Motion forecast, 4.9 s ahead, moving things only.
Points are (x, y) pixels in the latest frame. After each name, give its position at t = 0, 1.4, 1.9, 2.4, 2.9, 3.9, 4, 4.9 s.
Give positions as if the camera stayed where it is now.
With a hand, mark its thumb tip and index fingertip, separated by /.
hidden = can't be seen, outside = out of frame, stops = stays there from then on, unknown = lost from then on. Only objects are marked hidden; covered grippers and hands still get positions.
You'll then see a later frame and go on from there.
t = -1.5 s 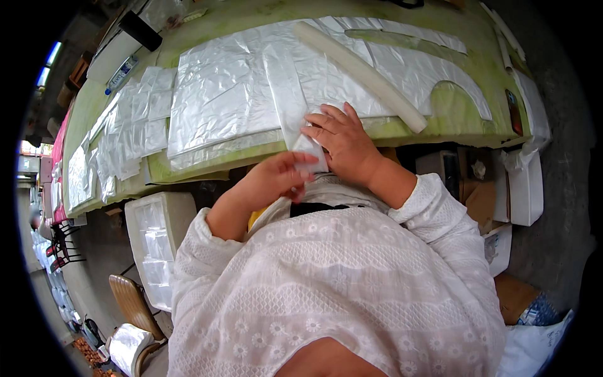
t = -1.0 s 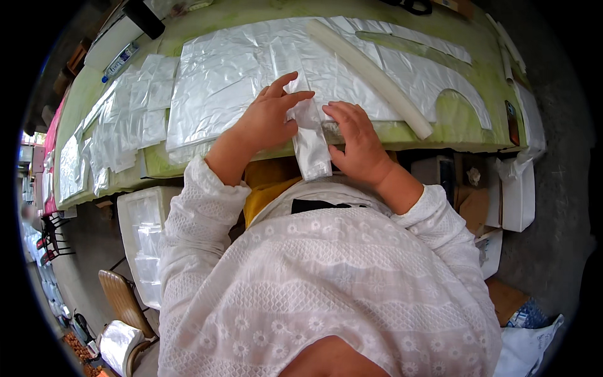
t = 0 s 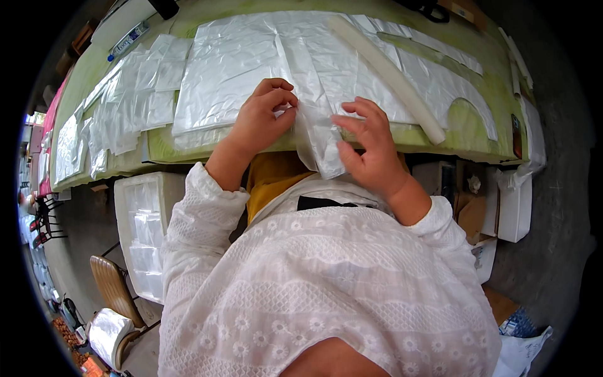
thin white plastic apron: (311, 107) (307, 107) (306, 109) (314, 113) (313, 109) (312, 112) (314, 111) (327, 103)
left hand: (291, 112)/(295, 104) (290, 113)/(293, 106) (296, 113)/(297, 107) (317, 124)/(308, 111) (311, 128)/(314, 112) (340, 56)/(337, 33) (311, 25)/(305, 11) (305, 154)/(325, 117)
right hand: (342, 146)/(337, 118) (309, 133)/(311, 118) (312, 137)/(308, 129) (343, 137)/(336, 123) (339, 151)/(323, 142) (333, 151)/(322, 143) (336, 150)/(323, 141) (336, 140)/(331, 132)

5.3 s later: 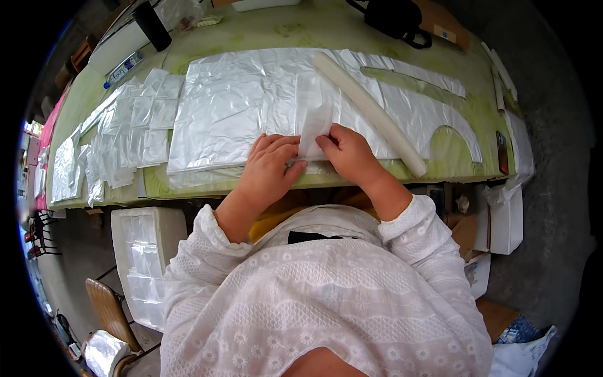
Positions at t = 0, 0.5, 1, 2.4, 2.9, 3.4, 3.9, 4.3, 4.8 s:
thin white plastic apron: (314, 127) (306, 120) (312, 133) (322, 132) (316, 124) (308, 190) (314, 191) (264, 170) (130, 97)
left hand: (301, 165)/(297, 150) (303, 141)/(296, 127) (319, 176)/(311, 131) (322, 149)/(323, 121) (316, 211)/(319, 194) (302, 185)/(311, 180) (292, 196)/(288, 184) (257, 181)/(256, 172) (121, 106)/(125, 91)
right hand: (319, 139)/(324, 142) (314, 119)/(322, 126) (322, 161)/(327, 144) (330, 137)/(331, 121) (329, 134)/(326, 112) (330, 211)/(335, 183) (329, 205)/(332, 191) (327, 208)/(326, 196) (321, 208)/(318, 202)

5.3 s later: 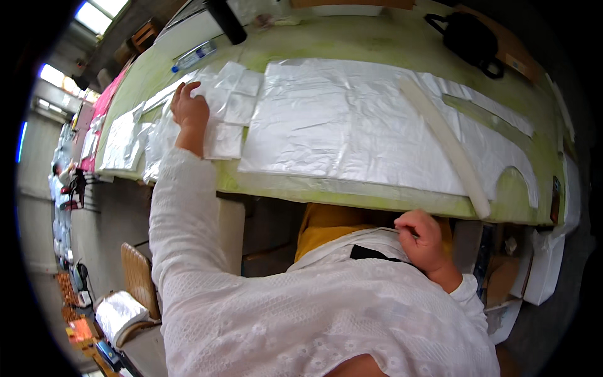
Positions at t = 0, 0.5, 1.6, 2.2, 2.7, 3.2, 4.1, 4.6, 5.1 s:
long off-white rolling tube: (449, 141) (439, 140) (431, 145) (431, 145) (431, 145) (431, 145) (420, 146) (377, 135) (374, 135)
thin white plastic apron: (375, 124) (375, 124) (382, 130) (393, 127) (372, 121) (354, 121) (378, 118) (364, 122) (356, 125)
left hand: (195, 99)/(195, 84) (425, 158)/(436, 139) (473, 173)/(468, 169) (485, 151)/(476, 148) (377, 92)/(375, 91) (410, 144)/(419, 120) (424, 137)/(430, 121) (386, 160)/(393, 141) (361, 147)/(355, 127)
right hand: (402, 226)/(400, 218) (439, 204)/(451, 178) (468, 205)/(470, 201) (486, 162)/(494, 137) (494, 152)/(513, 145) (481, 164)/(485, 152) (406, 190)/(407, 180) (414, 141)/(420, 119) (367, 149)/(364, 125)

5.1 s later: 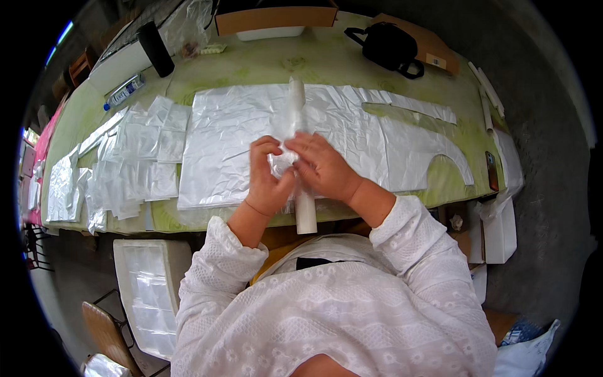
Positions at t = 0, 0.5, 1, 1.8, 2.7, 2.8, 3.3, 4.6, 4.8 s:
long off-white rolling tube: (301, 154) (288, 155) (232, 150) (188, 141) (310, 155) (314, 157) (330, 187) (358, 142) (363, 137)
thin white plastic apron: (283, 146) (268, 143) (228, 143) (191, 130) (309, 135) (315, 138) (284, 111) (312, 167) (316, 173)
left hand: (291, 167)/(283, 149) (295, 181)/(295, 168) (225, 183)/(228, 160) (208, 150)/(183, 125) (322, 154)/(289, 123) (329, 155)/(295, 122) (302, 115)/(275, 95) (317, 216)/(320, 209) (324, 223)/(328, 214)
right hand: (297, 168)/(291, 145) (294, 201)/(286, 196) (313, 206)/(310, 201) (309, 208)/(307, 204) (327, 219)/(323, 192) (325, 219)/(319, 194) (366, 255)/(354, 228) (391, 178)/(393, 155) (384, 180)/(382, 156)

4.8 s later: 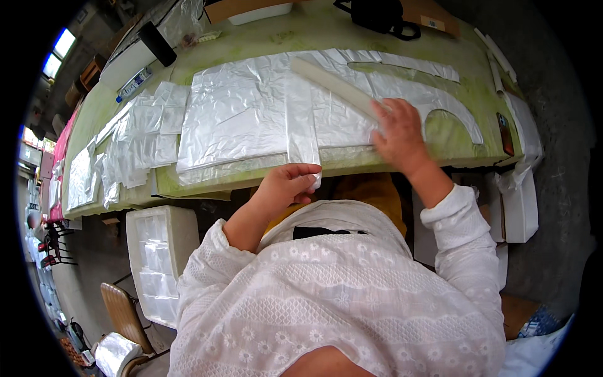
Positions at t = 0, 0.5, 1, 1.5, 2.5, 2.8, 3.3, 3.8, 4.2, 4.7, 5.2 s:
long off-white rolling tube: (347, 92) (356, 101) stops
thin white plastic apron: (301, 130) (306, 140) (301, 122) (303, 125) (315, 139) (312, 129) (314, 130) (310, 131) (301, 188) (150, 126) (159, 114)
left hand: (312, 179)/(318, 172) (287, 189)/(296, 169) (298, 141)/(289, 144) (320, 149)/(305, 114) (298, 160)/(303, 142) (300, 143)/(296, 143) (316, 148)/(316, 120) (307, 199)/(300, 179) (303, 194)/(298, 168) (153, 132)/(135, 109) (157, 115)/(159, 100)
right hand: (375, 134)/(368, 108) (322, 165)/(309, 152) (313, 129)/(321, 134) (312, 126)/(318, 124) (335, 156)/(329, 148) (325, 139)/(332, 137) (329, 132)/(330, 123) (325, 135)/(321, 117) (320, 185)/(311, 164) (324, 179)/(318, 170) (326, 178)/(320, 171)

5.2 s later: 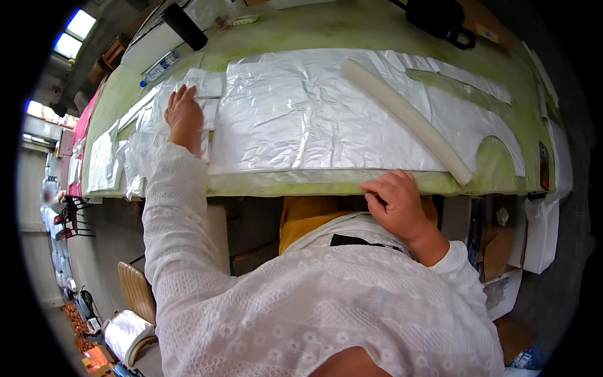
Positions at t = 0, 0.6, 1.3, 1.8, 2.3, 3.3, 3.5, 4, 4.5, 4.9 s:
long off-white rolling tube: (412, 116) (403, 124) (412, 124) (412, 124) (412, 124) (396, 113) (383, 109) (342, 123) (337, 118) (340, 115)
thin white plastic apron: (337, 113) (337, 113) (337, 113) (337, 113) (325, 122) (335, 115) (346, 108) (325, 119) (332, 113) (346, 116)
left hand: (186, 102)/(188, 86) (391, 140)/(403, 117) (444, 181)/(461, 165) (453, 170)/(447, 121) (294, 106)/(286, 88) (386, 132)/(393, 105) (394, 145)/(403, 131) (366, 174)/(376, 145) (349, 175)/(360, 149) (350, 177)/(362, 152)
right hand: (372, 197)/(368, 190) (409, 188)/(421, 159) (456, 141)/(476, 120) (470, 171)/(489, 138) (432, 189)/(434, 179) (390, 194)/(385, 183) (370, 195)/(366, 188) (399, 172)/(396, 163) (362, 120)/(366, 97) (467, 89)/(483, 89)

